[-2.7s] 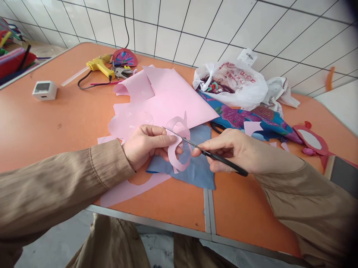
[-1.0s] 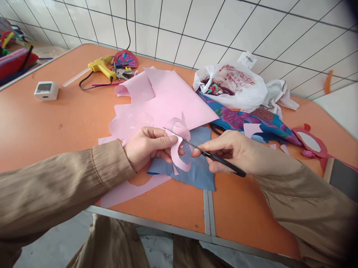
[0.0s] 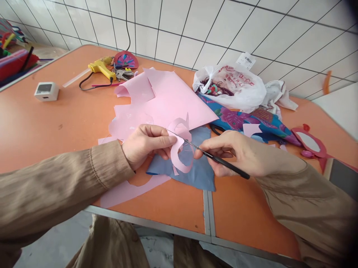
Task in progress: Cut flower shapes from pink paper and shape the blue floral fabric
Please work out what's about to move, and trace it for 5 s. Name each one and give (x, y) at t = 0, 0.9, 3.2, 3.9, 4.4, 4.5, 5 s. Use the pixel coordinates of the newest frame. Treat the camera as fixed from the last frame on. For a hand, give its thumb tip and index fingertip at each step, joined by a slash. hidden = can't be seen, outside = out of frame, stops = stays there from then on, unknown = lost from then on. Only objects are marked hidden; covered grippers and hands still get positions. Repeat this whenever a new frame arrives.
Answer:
black-handled scissors: (206, 153) (204, 122) (205, 150) (200, 150) stops
small pink paper cutout with curled strip: (178, 142) (177, 134) (171, 130) (176, 130) stops
left hand: (185, 141)/(174, 147) (183, 132)/(175, 139) (180, 132)/(172, 134) (184, 138)/(177, 142) stops
right hand: (206, 174)/(198, 164) (187, 143)/(187, 119) (203, 166)/(206, 163) (197, 164)/(206, 164) (194, 165)/(205, 166) (194, 165)/(206, 167) (194, 165)/(203, 165)

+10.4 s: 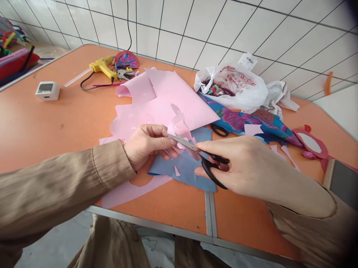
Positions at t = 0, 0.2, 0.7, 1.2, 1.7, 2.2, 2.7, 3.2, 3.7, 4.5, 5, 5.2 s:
left hand: (186, 144)/(180, 144) (185, 144)/(180, 144) (187, 144)/(178, 143) (188, 146)/(176, 144) (189, 147)/(176, 144) (190, 144)/(177, 144) (188, 147)/(179, 146) (187, 151)/(181, 148) (191, 151)/(182, 148) (188, 149)/(181, 146) (186, 148)/(177, 146) (186, 146)/(178, 145)

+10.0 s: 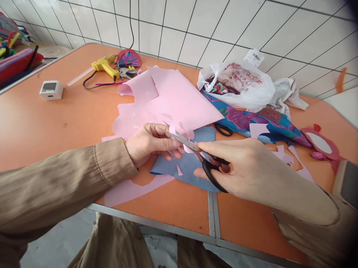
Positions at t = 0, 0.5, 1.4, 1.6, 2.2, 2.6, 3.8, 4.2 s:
left hand: (191, 148)/(185, 147) (188, 148)/(182, 146) (190, 149)/(185, 149) (189, 149)/(184, 149) (190, 150)/(185, 149) (192, 152)/(187, 149) (184, 144)/(176, 139) (185, 143)/(179, 140)

